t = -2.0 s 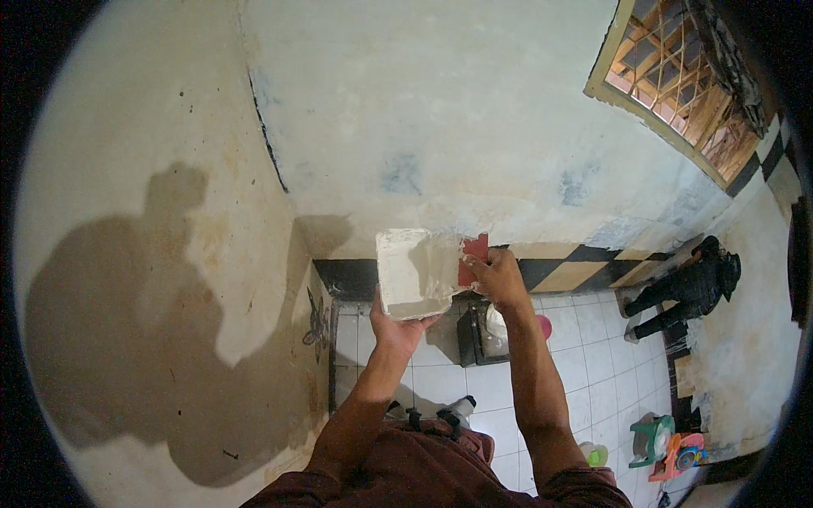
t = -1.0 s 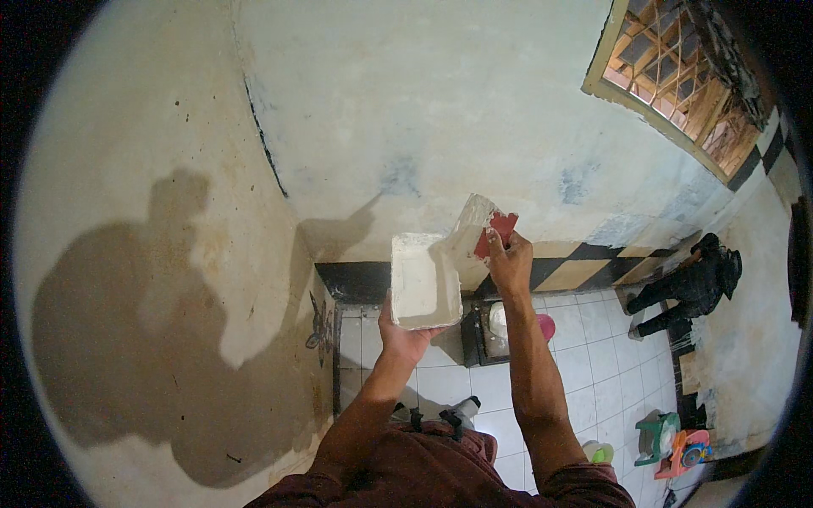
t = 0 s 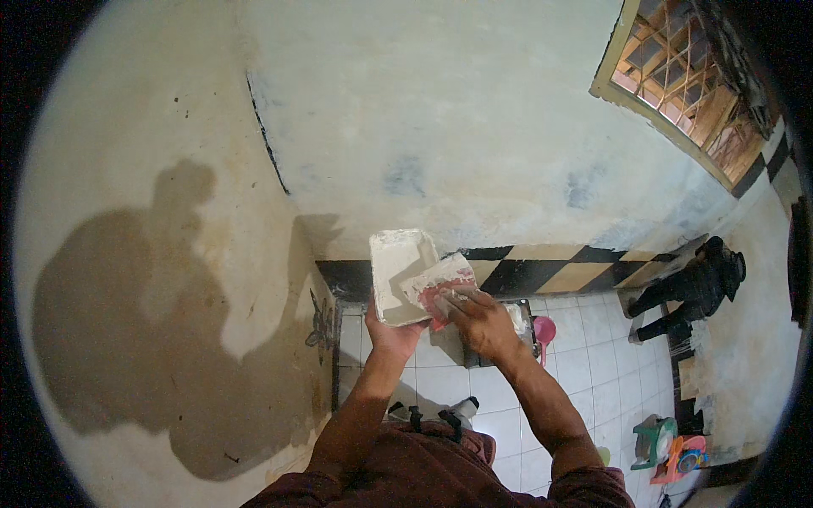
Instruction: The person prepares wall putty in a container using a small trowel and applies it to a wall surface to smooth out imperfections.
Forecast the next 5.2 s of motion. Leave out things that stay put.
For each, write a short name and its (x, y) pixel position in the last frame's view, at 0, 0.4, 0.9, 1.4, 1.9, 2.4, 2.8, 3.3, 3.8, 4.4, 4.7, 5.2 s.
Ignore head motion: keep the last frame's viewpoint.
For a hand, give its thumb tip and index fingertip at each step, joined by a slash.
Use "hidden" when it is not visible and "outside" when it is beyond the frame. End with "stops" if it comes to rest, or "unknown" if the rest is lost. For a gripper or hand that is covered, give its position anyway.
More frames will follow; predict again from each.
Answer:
white rectangular putty container: (404, 277) (413, 278) (417, 279) (421, 280) (419, 284) (425, 290) (433, 293) (427, 288) (426, 291) (427, 295) (430, 297) (436, 295)
red plastic putty trowel: (441, 286) (449, 272) (461, 257) (471, 250) (469, 219) (456, 225) (465, 249) (453, 255) (446, 273) (451, 272) (450, 272) (451, 286)
left hand: (373, 286)/(403, 270) (380, 288)/(412, 273) (383, 286)/(415, 270) (385, 287)/(417, 271) (385, 289)/(415, 274) (389, 298)/(416, 282) (398, 300)/(426, 284) (393, 295)/(422, 280) (393, 298)/(422, 284) (397, 303)/(425, 287) (397, 303)/(428, 287) (403, 300)/(432, 287)
right hand: (458, 322)/(443, 300) (467, 305)/(456, 288) (474, 286)/(464, 260) (479, 269)/(472, 250) (485, 225)/(481, 218) (473, 225)/(470, 220) (476, 240)/(478, 240) (461, 267)/(464, 266) (455, 291)/(466, 298) (458, 287)/(458, 283) (458, 284)/(461, 277) (463, 285)/(460, 288)

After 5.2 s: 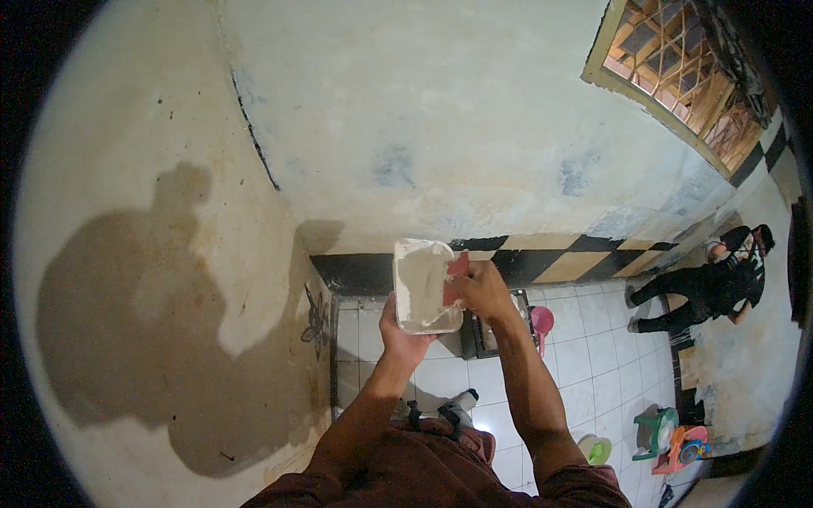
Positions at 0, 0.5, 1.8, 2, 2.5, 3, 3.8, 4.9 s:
red plastic putty trowel: (442, 278) (437, 274) (453, 257) (441, 274) (430, 279) (425, 282) (423, 281) (432, 279)
right hand: (454, 276)/(452, 280) (447, 270)/(450, 274) (458, 275)/(458, 266) (446, 287)/(446, 280) (442, 281)/(441, 280) (435, 283)/(439, 283) (431, 273)/(437, 286) (437, 272)/(442, 285)

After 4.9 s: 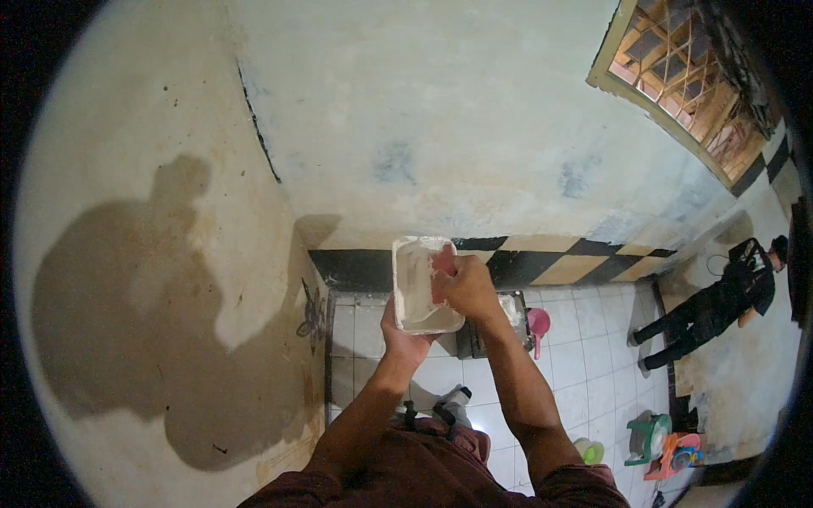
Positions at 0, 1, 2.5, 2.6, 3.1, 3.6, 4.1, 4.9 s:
white rectangular putty container: (427, 286) (464, 255) (454, 262) (450, 265) (424, 279) (406, 281) (411, 276) (420, 281)
red plastic putty trowel: (432, 276) (425, 248) (385, 209) (386, 209) (414, 238) (400, 261) (418, 263) (425, 251)
left hand: (393, 292)/(420, 280) (423, 269)/(449, 259) (417, 281)/(444, 266) (414, 282)/(441, 267) (387, 285)/(416, 271) (372, 287)/(400, 272) (372, 283)/(406, 269) (381, 284)/(410, 273)
right hand: (437, 269)/(442, 282) (422, 292)/(420, 260) (393, 249)/(392, 232) (398, 246)/(398, 230) (430, 242)/(424, 231) (417, 268)/(411, 266) (430, 260)/(427, 263) (438, 248)/(432, 253)

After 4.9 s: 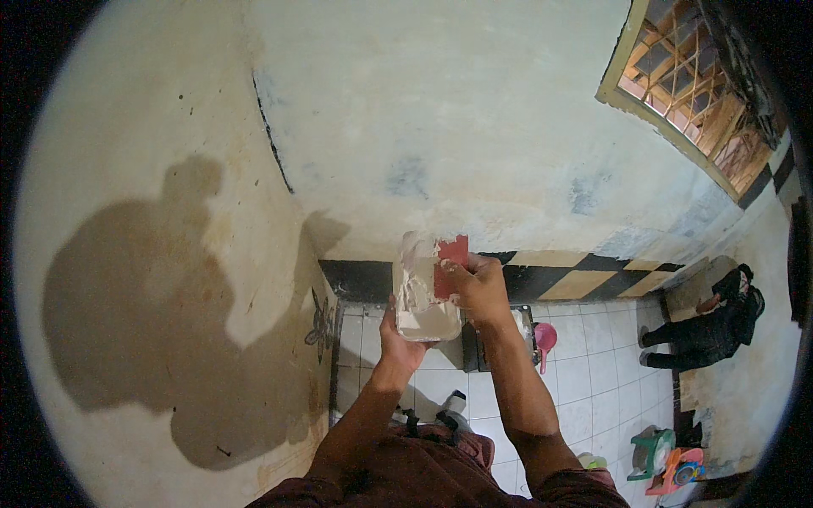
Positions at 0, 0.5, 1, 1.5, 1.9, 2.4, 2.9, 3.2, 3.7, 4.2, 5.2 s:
white rectangular putty container: (428, 295) (429, 291) (456, 284) (487, 268) (493, 266) (492, 273) (454, 292) (429, 307) (401, 310) stops
red plastic putty trowel: (433, 267) (446, 285) (471, 266) (504, 252) (515, 249) (557, 240) (521, 265) (492, 269) (465, 240) (485, 256) (475, 252)
left hand: (390, 297)/(418, 287) (395, 296)/(427, 285) (422, 284)/(452, 276) (457, 271)/(481, 262) (467, 274)/(487, 260) (468, 284)/(487, 267) (431, 304)/(446, 286) (408, 319)/(421, 304) (381, 315)/(393, 302) (379, 317)/(392, 306) (385, 323)/(398, 309)
right hand: (446, 264)/(440, 268) (457, 287)/(455, 284) (484, 272)/(479, 269) (521, 252)/(514, 252) (528, 250)/(521, 250) (574, 243)/(567, 239) (523, 276)/(522, 271) (488, 277)/(490, 273) (460, 250)/(462, 249) (477, 268)/(480, 265) (477, 268)/(474, 258)

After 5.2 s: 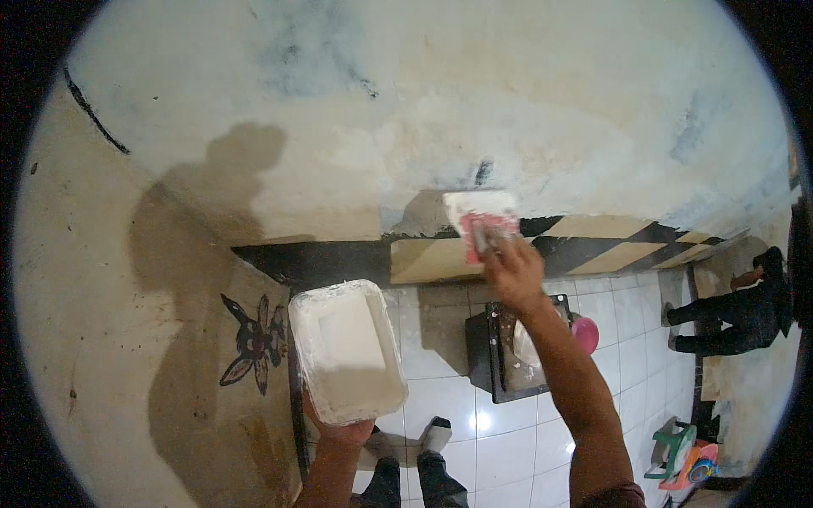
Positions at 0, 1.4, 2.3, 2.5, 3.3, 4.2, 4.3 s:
white rectangular putty container: (347, 352) (365, 354) (359, 363) (364, 362) (364, 365) (375, 363) (375, 362)
red plastic putty trowel: (484, 221) (460, 206) (446, 209) (471, 177) (414, 202) (437, 183) (419, 200)
left hand: (305, 379)/(331, 346) (323, 377)/(344, 342) (316, 390)/(338, 354) (324, 391)/(346, 357) (327, 388)/(347, 357) (335, 387)/(357, 354) (336, 389)/(358, 355)
right hand: (488, 254)/(482, 235) (454, 237)/(448, 218) (440, 245)/(442, 211) (455, 218)/(450, 195) (402, 237)/(412, 211) (450, 200)/(460, 182) (401, 234)/(407, 208)

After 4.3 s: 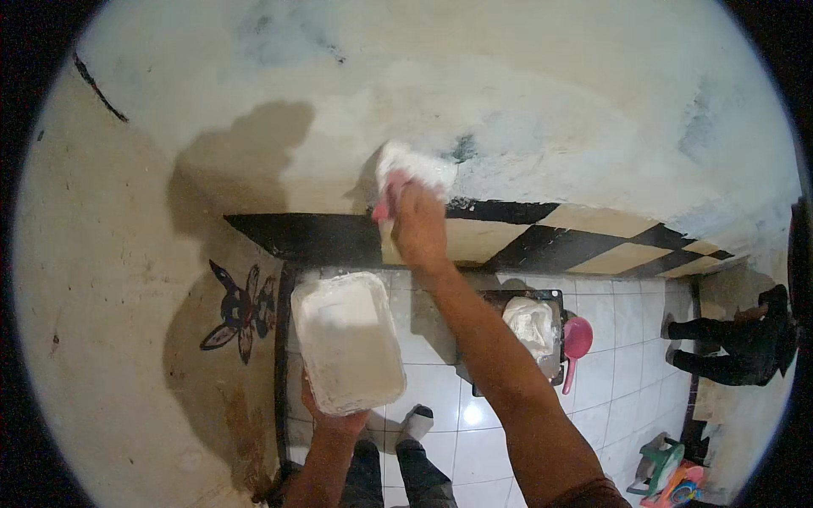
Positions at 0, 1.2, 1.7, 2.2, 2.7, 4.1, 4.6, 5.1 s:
white rectangular putty container: (348, 343) (368, 340) (366, 342) (360, 337) (369, 327) (348, 329) stops
red plastic putty trowel: (410, 179) (521, 193) (539, 160) (541, 165) (520, 264) (431, 216) (475, 295) (377, 341)
left hand: (306, 365)/(333, 334) (314, 362)/(350, 333) (316, 366)/(349, 337) (312, 358)/(342, 330) (321, 353)/(353, 326) (305, 349)/(335, 322) (311, 340)/(339, 312) (307, 337)/(337, 312)
right hand: (390, 213)/(397, 187) (517, 219)/(515, 204) (547, 180)/(549, 176) (540, 172)/(544, 173) (520, 264)/(517, 268) (432, 254)/(427, 235) (493, 321)/(498, 301) (387, 346)/(389, 339)

